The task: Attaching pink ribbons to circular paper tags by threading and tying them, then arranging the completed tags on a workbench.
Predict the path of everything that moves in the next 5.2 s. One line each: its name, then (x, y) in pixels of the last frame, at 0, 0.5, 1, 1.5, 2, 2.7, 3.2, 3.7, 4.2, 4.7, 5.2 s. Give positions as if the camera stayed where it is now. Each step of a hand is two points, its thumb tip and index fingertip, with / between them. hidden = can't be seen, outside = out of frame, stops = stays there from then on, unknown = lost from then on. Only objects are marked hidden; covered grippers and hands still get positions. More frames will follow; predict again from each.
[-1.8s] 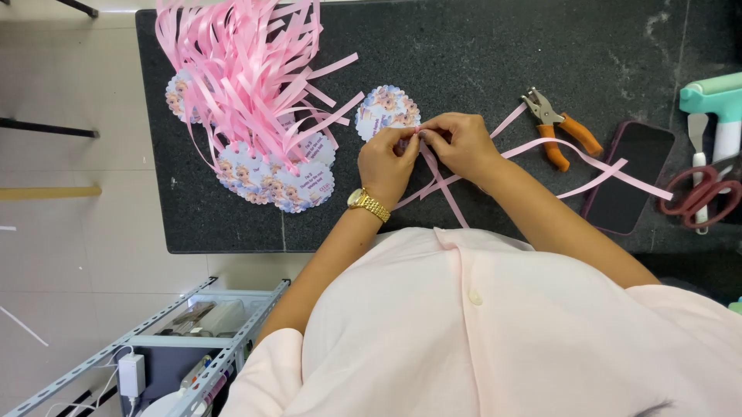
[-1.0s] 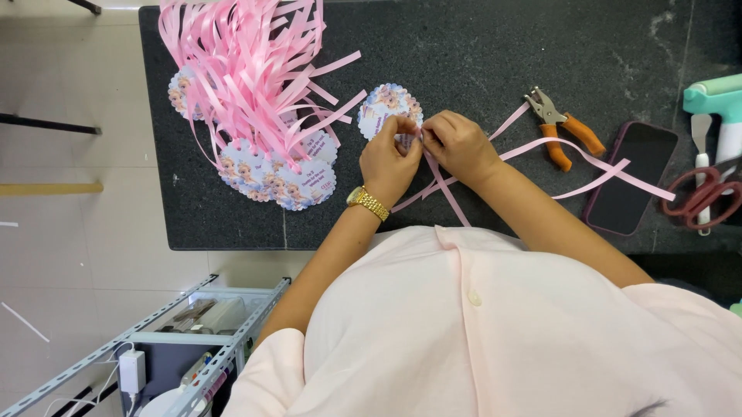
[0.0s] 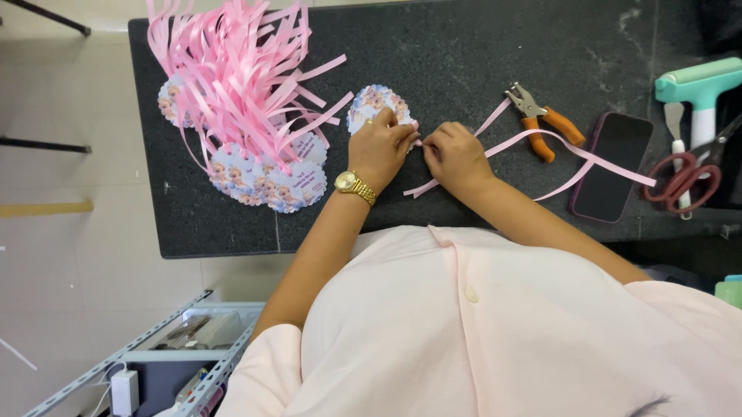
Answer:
scalloped round paper tag: (383, 114) (396, 112) (407, 114) (403, 135) (407, 139) (413, 143) (420, 152) (423, 158) (411, 169) (410, 159) (414, 148)
pink ribbon strip: (419, 141) (414, 108) (413, 98) (412, 103) (423, 106) (425, 109) (422, 117) (417, 126) (419, 134) (433, 114) (416, 114)
left hand: (414, 135)/(412, 131) (411, 112)/(415, 104) (416, 112)/(415, 95) (413, 110)/(412, 106) (417, 118)/(412, 114) (411, 118)/(417, 113) (407, 126)/(412, 120) (411, 128)/(412, 123) (415, 144)/(416, 137) (405, 128)/(400, 140) (415, 123)/(412, 131)
right hand: (427, 145)/(427, 143) (427, 113)/(419, 105) (425, 94)/(419, 85) (420, 99)/(418, 91) (428, 115)/(417, 96) (424, 110)/(423, 101) (420, 119)/(421, 111) (421, 125)/(416, 116) (424, 129)/(421, 131) (448, 106)/(438, 104) (418, 124)/(417, 129)

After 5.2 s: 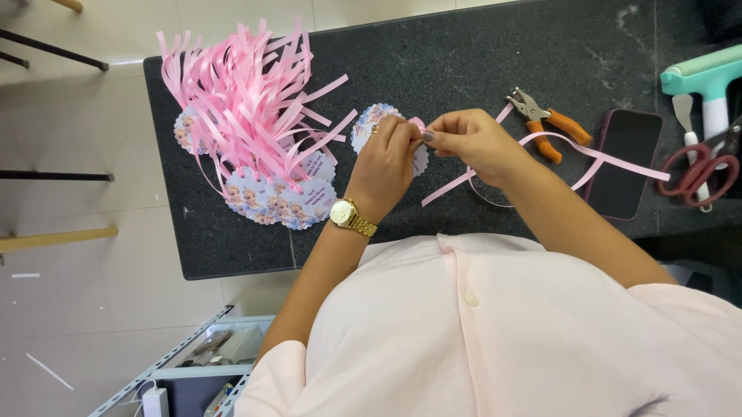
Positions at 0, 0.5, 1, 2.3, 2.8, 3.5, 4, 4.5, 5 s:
scalloped round paper tag: (419, 159) (417, 156) (407, 156) (415, 170) (386, 135) (391, 147) (392, 145) (395, 146) (401, 144)
pink ribbon strip: (419, 126) (425, 127) (420, 142) (436, 141) (409, 118) (424, 93) (437, 109) (439, 130) (432, 159)
left hand: (417, 135)/(415, 143) (412, 133)/(409, 140) (415, 134)/(414, 139) (417, 167)/(413, 159) (383, 124)/(375, 132) (396, 132)/(385, 148) (394, 137)/(401, 139) (413, 154)/(416, 152) (395, 143)/(402, 148)
right hand: (421, 136)/(421, 140) (417, 132)/(420, 144) (420, 138)/(417, 135) (424, 128)/(418, 124) (427, 110)/(420, 118) (442, 63)/(448, 70) (469, 77)/(463, 85) (421, 141)/(422, 140) (413, 134)/(405, 134)

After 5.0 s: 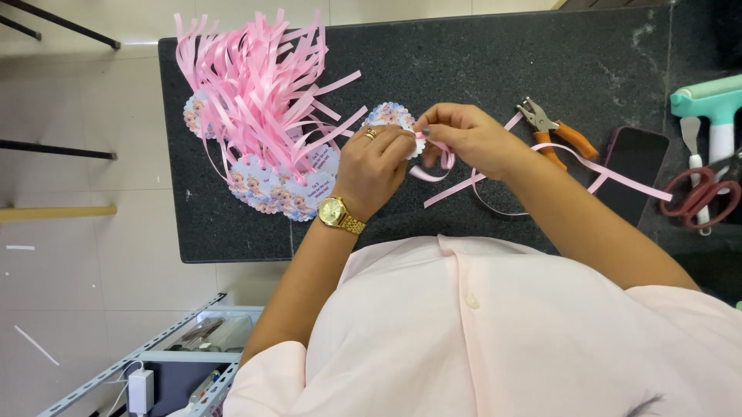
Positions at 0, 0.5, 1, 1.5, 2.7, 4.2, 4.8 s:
scalloped round paper tag: (412, 142) (393, 140) (389, 133) (398, 136) (391, 148) (373, 174) (377, 179)
pink ribbon strip: (441, 160) (438, 128) (426, 136) (442, 144) (411, 153) (390, 136) (374, 130)
left hand: (405, 140)/(412, 147) (403, 135)/(396, 139) (406, 135)/(397, 122) (395, 136)/(399, 145) (389, 137)/(394, 144) (355, 150)/(363, 140) (378, 169)/(371, 144)
right hand: (423, 134)/(415, 133) (425, 129)/(423, 131) (414, 138)/(415, 143) (426, 108)/(418, 126) (401, 129)/(396, 132) (379, 144)/(376, 139) (374, 122)/(373, 122)

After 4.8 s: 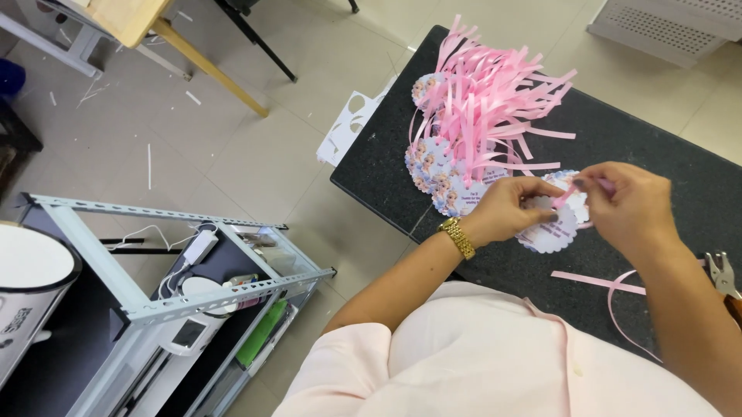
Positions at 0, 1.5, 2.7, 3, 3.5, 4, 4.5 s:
scalloped round paper tag: (547, 225) (535, 198) (537, 224) (536, 269) (502, 198) (507, 203) (507, 203)
pink ribbon strip: (575, 188) (572, 214) (561, 218) (576, 214) (502, 157) hidden hidden
pink ribbon strip: (618, 328) (618, 328) (618, 328) (618, 328) (626, 315) (634, 306) outside
left hand: (556, 218)/(565, 195) (548, 198)/(543, 182) (541, 219)/(534, 208) (525, 266)/(554, 253) (485, 179)/(501, 159) (597, 304)/(653, 297) outside
right hand: (582, 181)/(579, 181) (563, 196)/(566, 193) (565, 227)/(558, 222) (597, 200)/(589, 192) (734, 273)/(708, 266) (638, 310)/(633, 313) outside

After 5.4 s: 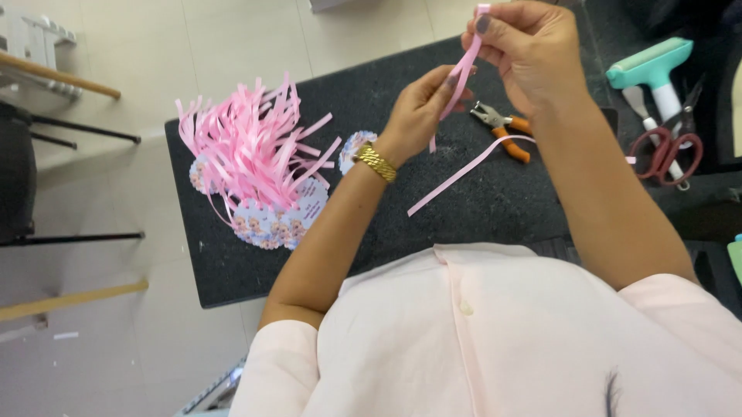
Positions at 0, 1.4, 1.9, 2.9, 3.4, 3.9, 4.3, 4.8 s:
pink ribbon strip: (466, 64) (446, 133) (442, 148) (427, 169) (411, 171) stops
scalloped round paper tag: (356, 151) (368, 155) (369, 156) (376, 147) stops
left hand: (458, 79)/(475, 72) (349, 183)/(359, 144) (346, 180)/(357, 143) (365, 170)/(366, 131) (369, 170)/(368, 131) (367, 167)/(371, 128) (369, 168)/(372, 130) (373, 170)/(373, 129)
right hand: (477, 22)/(476, 15) (437, 126)/(439, 107) (435, 138)/(434, 122) (411, 150)/(410, 137) (389, 146)/(389, 134) stops

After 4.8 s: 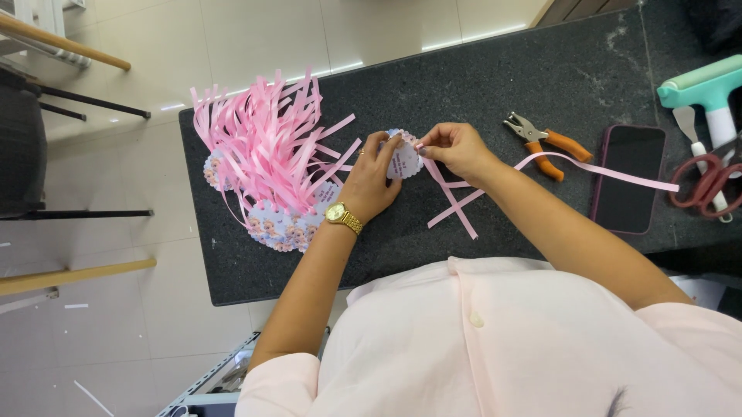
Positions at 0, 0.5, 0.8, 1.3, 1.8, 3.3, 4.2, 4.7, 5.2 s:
pink ribbon strip: (441, 183) (437, 181) (438, 180) (449, 178) (464, 194) (469, 133) (421, 160) (431, 152) (431, 151)
scalloped round paper tag: (401, 156) (400, 156) (397, 157) (395, 153) (409, 144) (419, 159) (423, 165) (432, 150) (429, 147)
left hand: (397, 179)/(400, 137) (411, 170)/(397, 136) (411, 167)/(395, 147) (405, 157)/(383, 147) (413, 155)/(408, 145) (410, 156)/(414, 147) (415, 161)/(414, 163) (422, 153)/(425, 153) (422, 157)/(408, 139)
right hand: (416, 153)/(415, 141) (415, 153)/(416, 143) (416, 151)/(418, 142) (423, 151)/(420, 143) (412, 149)/(413, 144) (419, 148)/(424, 151) (426, 153)/(423, 159) (442, 148)/(440, 127) (439, 152)/(434, 145)

